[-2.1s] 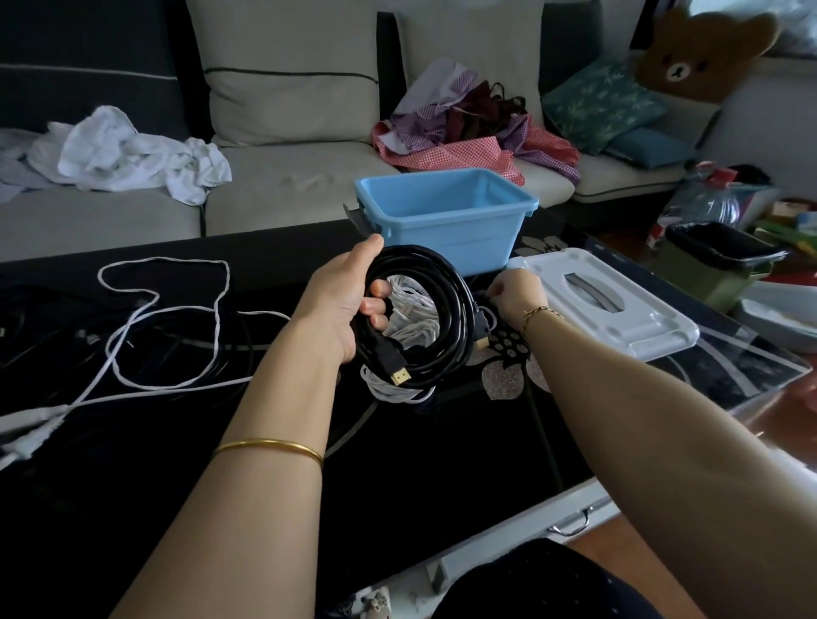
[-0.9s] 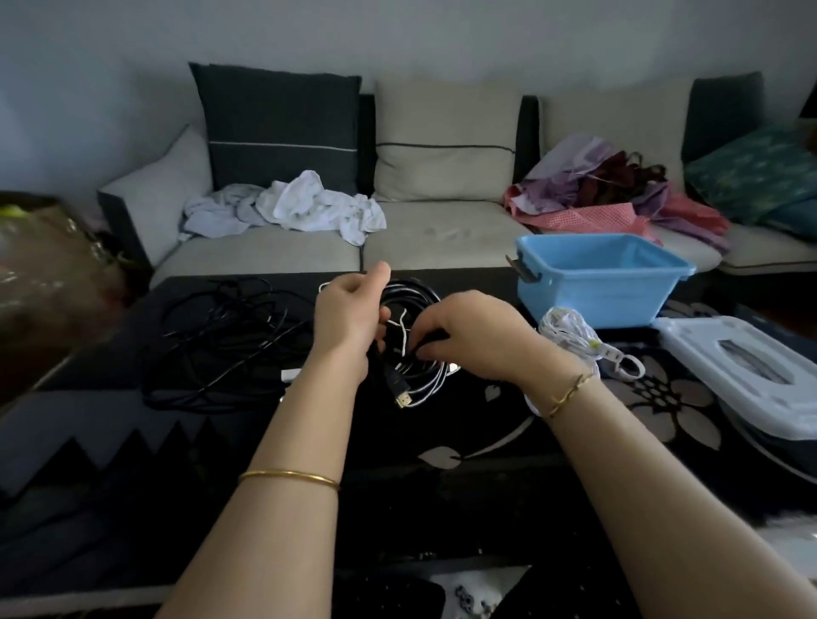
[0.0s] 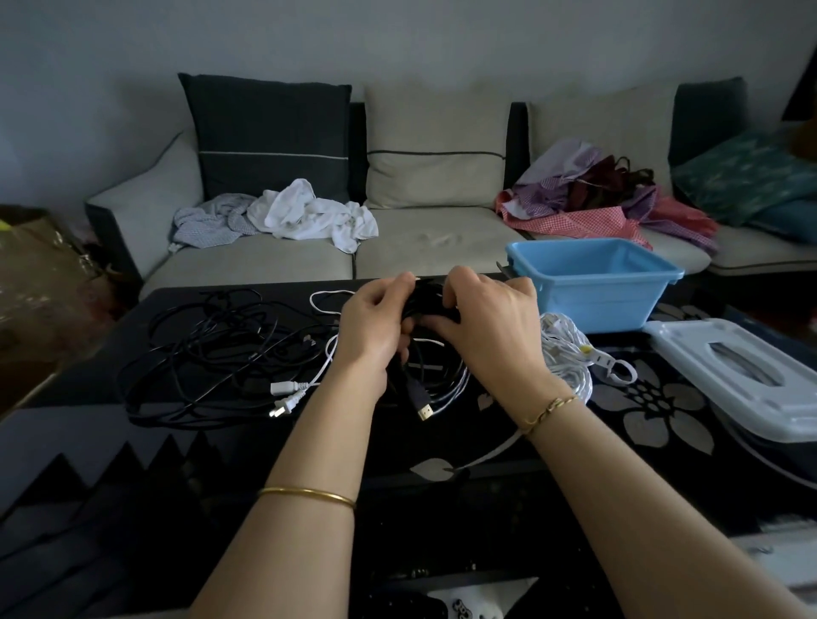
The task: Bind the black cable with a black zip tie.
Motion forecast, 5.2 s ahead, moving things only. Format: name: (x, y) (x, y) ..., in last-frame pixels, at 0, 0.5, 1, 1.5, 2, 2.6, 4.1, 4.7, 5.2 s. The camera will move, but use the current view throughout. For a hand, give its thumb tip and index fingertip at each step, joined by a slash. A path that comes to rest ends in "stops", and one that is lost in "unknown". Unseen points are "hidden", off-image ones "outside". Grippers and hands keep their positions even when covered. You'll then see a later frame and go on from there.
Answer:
coiled black HDMI cable: (428, 347) (436, 353) (445, 356) (452, 356) (460, 355) (462, 353) (472, 362) (480, 368) (454, 400)
black cable tie: hidden (432, 297) (454, 290) (481, 271) (479, 268) (475, 274) (461, 301) (468, 301) hidden
left hand: (408, 271)/(421, 289) (415, 279)/(423, 289) (432, 285)/(433, 297) (447, 293)/(444, 308) (453, 295)/(453, 305) (457, 299)/(458, 307) (448, 312)/(448, 294) (457, 326)/(454, 306) (440, 360)/(439, 342)
right hand: (420, 314)/(453, 300) (440, 306)/(444, 299) (440, 295)/(445, 287) (456, 294)/(463, 273) (466, 279)/(478, 248) (456, 284)/(461, 253) (449, 331)/(456, 297) (456, 309)/(472, 307) (433, 346)/(434, 344)

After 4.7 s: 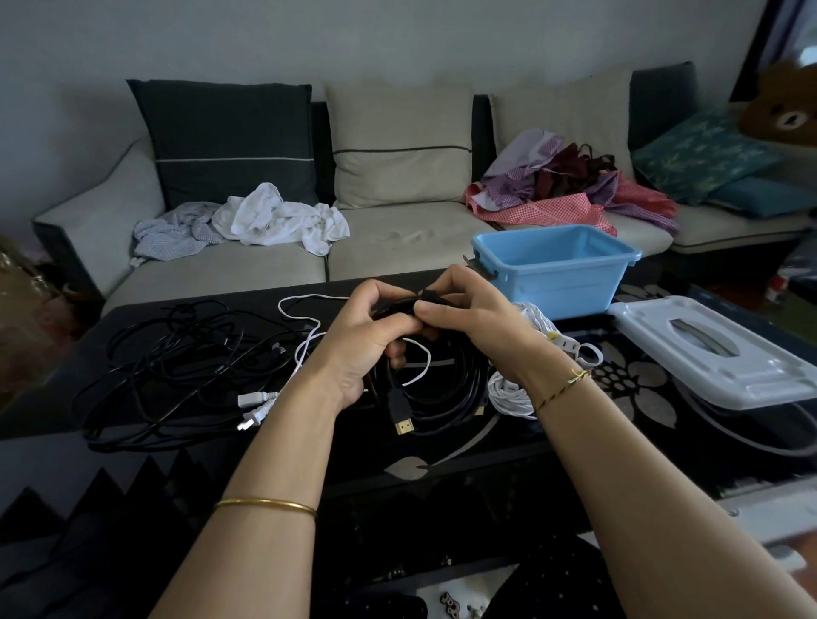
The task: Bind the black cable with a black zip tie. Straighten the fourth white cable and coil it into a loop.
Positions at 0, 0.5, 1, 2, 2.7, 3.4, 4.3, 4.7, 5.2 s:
coiled black HDMI cable: (430, 365) (412, 398) (427, 337) (446, 334) stops
white extension cord: (306, 345) (306, 345) (306, 345) (314, 349) (318, 338) (328, 357) (325, 362) (338, 344) (346, 343)
left hand: (418, 323)/(413, 303) (406, 357)/(403, 340) (368, 343)/(370, 328) (327, 338)/(331, 339) (277, 265)/(269, 243) (337, 310)/(321, 271) (287, 273)/(295, 256) (339, 311)/(350, 293) (366, 305)/(407, 311)
right hand: (415, 306)/(430, 302) (397, 345)/(399, 342) (438, 305)/(445, 325) (363, 309)/(354, 315) (375, 313)/(364, 310) (348, 316)/(359, 321) (359, 380)/(350, 388) (362, 316)/(359, 317) (390, 293)/(379, 305)

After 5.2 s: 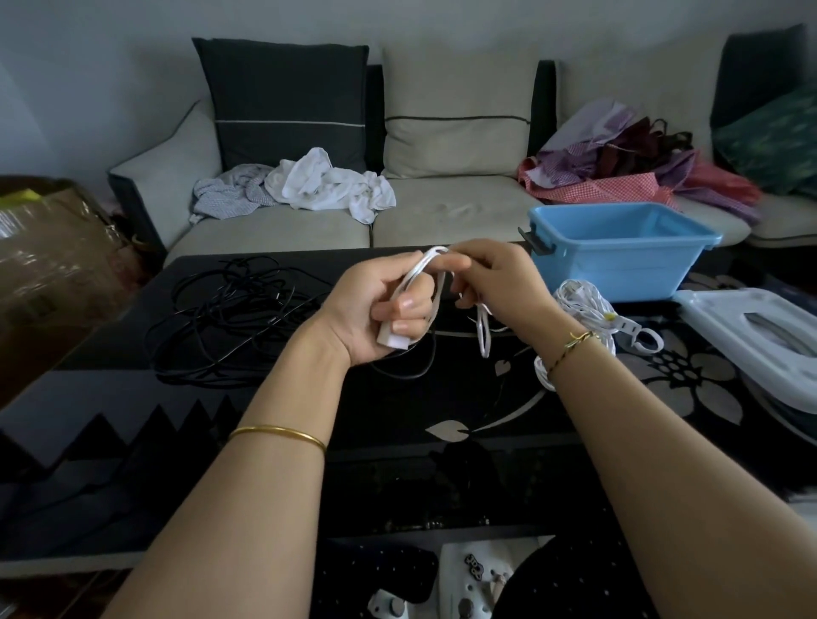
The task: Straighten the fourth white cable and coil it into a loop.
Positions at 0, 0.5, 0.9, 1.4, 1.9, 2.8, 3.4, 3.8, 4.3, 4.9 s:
white extension cord: (419, 287) (364, 288) (363, 278) (417, 275) (362, 278) (382, 269) (386, 266) (415, 288) (376, 282) (407, 301)
left hand: (426, 262)/(468, 272) (327, 229)/(344, 215) (346, 246)/(367, 245) (419, 254)/(463, 251) (339, 225)/(365, 233) (372, 245)/(403, 222) (384, 254)/(391, 281) (411, 274)/(460, 281) (371, 232)/(388, 231) (421, 284)/(446, 295)
right hand: (449, 254)/(437, 265) (396, 353)/(400, 361) (382, 274)/(398, 297) (448, 235)/(442, 252) (395, 320)/(401, 338) (421, 277)/(410, 289) (410, 275)/(412, 276) (457, 243)/(452, 249) (398, 321)/(393, 334) (440, 253)/(439, 255)

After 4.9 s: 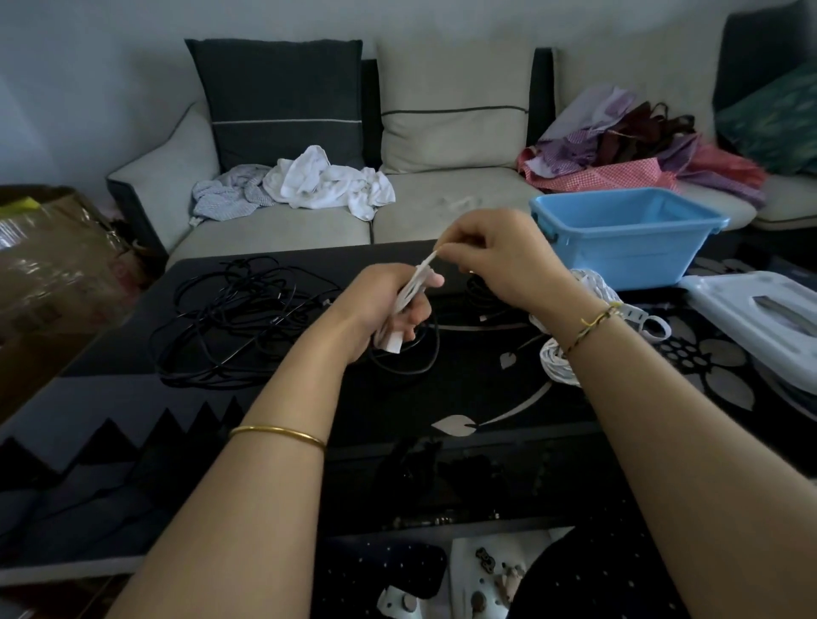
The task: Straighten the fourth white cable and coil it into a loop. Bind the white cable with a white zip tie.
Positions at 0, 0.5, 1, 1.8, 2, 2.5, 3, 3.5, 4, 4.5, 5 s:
white extension cord: (408, 296) (419, 286) (450, 298) (566, 320) (579, 315) (578, 294) (582, 307) (498, 322) (454, 322) (459, 325) (464, 323)
white cable tie: (655, 328) (655, 328) (655, 328) (655, 328) (654, 328) (652, 327) (676, 296) (577, 294) (460, 292) (463, 304) (489, 300)
left hand: (422, 279)/(448, 289) (411, 232)/(429, 260) (441, 249)/(466, 271) (558, 264)/(571, 277) (579, 259)/(590, 266) (567, 243)/(578, 250) (582, 253)/(592, 264) (513, 259)/(522, 276) (458, 258)/(469, 274) (466, 260)/(477, 280) (467, 262)/(479, 275)
right hand: (440, 246)/(440, 248) (441, 251)/(452, 261) (469, 265)/(483, 264) (580, 286)/(594, 286) (594, 279)/(601, 281) (662, 329)/(670, 328) (689, 289)/(682, 288) (496, 273)/(516, 303) (452, 289)/(460, 301) (455, 305)/(483, 309) (475, 287)/(462, 274)

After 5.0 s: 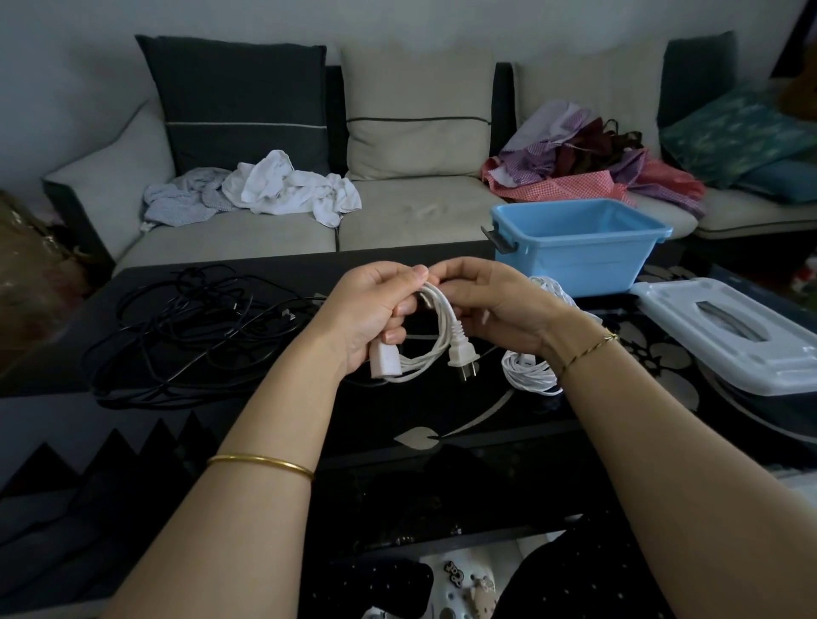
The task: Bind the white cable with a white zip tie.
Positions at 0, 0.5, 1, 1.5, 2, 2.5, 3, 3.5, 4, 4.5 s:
white extension cord: (423, 334) (440, 331) (440, 325) (444, 333) (437, 324) (425, 327) (401, 335) (438, 322) (446, 323) (443, 330)
white cable tie: (447, 311) (476, 307) (466, 288) (457, 271) (436, 259) (421, 265) (401, 275) (418, 286) (423, 294) (440, 274)
left hand: (424, 272)/(437, 285) (432, 272)/(445, 280) (438, 283)/(432, 284) (427, 286)/(429, 291) (410, 276)/(413, 278) (399, 277)/(386, 275) (386, 277)/(388, 277) (414, 264)/(403, 266) (422, 267)/(412, 267) (423, 268)/(417, 267)
right hand: (433, 298)/(421, 284) (427, 295)/(419, 289) (436, 292)/(421, 288) (455, 270)/(450, 262) (443, 252)/(448, 250) (429, 264)/(430, 263) (397, 275)/(402, 275) (426, 253)/(457, 223) (426, 269)/(436, 267) (431, 279)/(438, 267)

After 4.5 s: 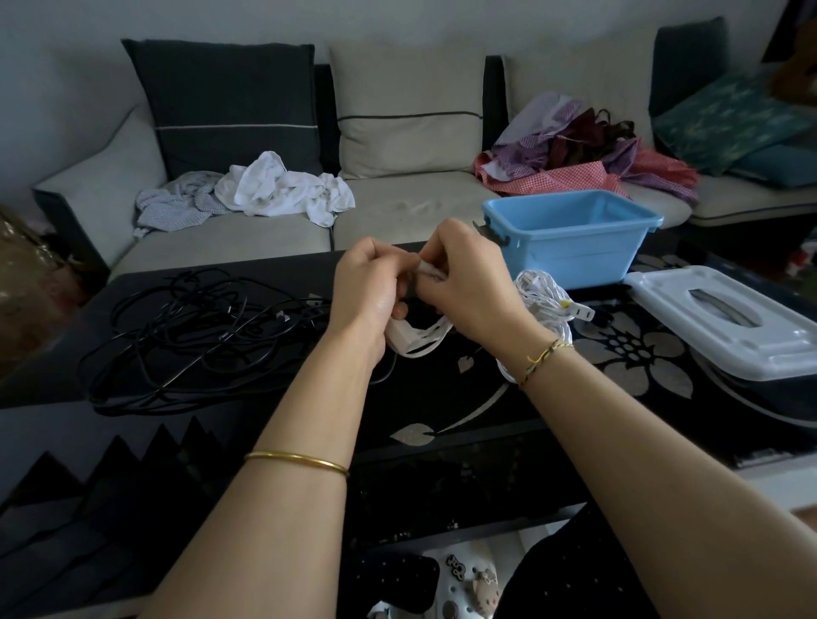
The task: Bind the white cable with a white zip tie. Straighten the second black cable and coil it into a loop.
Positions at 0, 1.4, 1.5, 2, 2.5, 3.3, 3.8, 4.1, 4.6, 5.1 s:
white extension cord: (419, 327) (439, 297) (470, 302) (438, 269) (438, 305) stops
white cable tie: (429, 271) (464, 272) hidden hidden hidden hidden hidden hidden hidden hidden
long tangled black cable: (198, 345) (198, 345) (198, 345) (198, 345) (198, 345) (193, 322) (234, 319) (257, 317) (268, 372) (259, 404)
left hand: (412, 265)/(405, 265) (386, 286)/(393, 289) (357, 297)/(365, 292) (322, 327)/(333, 307) (324, 370)/(327, 350) (235, 396)/(229, 370) (257, 379)/(247, 325) (243, 392)/(235, 377) (221, 402)/(202, 403) (186, 444)/(138, 451)
right hand: (420, 276)/(427, 264) (456, 275)/(461, 275) (502, 277)/(505, 272) (489, 256)/(488, 243) (488, 275)/(491, 253) (348, 256)/(325, 209) (388, 238)/(403, 225) (405, 228)/(422, 217) (407, 298)/(402, 276) (390, 340)/(394, 342)

